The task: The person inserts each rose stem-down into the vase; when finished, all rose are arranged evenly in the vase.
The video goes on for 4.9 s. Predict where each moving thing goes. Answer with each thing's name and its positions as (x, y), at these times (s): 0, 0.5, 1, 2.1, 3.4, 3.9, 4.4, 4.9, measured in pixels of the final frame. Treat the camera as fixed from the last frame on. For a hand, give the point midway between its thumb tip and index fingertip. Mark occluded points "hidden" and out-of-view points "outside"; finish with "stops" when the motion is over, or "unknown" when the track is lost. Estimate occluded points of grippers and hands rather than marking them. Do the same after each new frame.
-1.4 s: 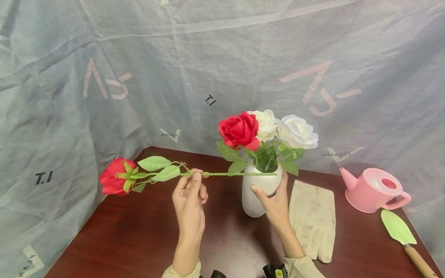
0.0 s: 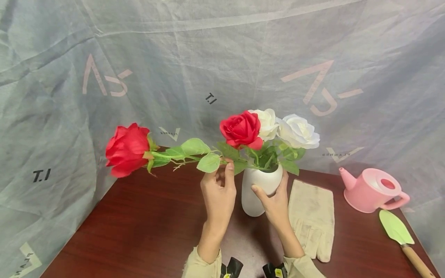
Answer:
red rose with green stem: (129, 150) (140, 148) (157, 140) (198, 121) (253, 141) (259, 150) (262, 150) (257, 152)
left hand: (235, 162) (242, 162) (249, 161) (252, 152) (266, 169) (266, 169) (264, 159) (265, 154)

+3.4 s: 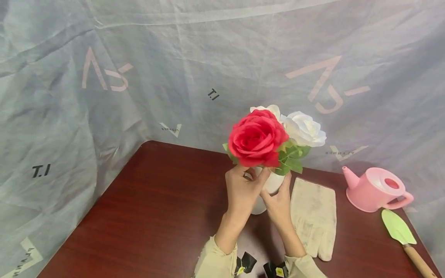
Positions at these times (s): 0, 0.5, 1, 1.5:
red rose with green stem: (257, 139) (262, 148) (266, 149) (262, 151)
left hand: (270, 168) (270, 167) (268, 158) (270, 152)

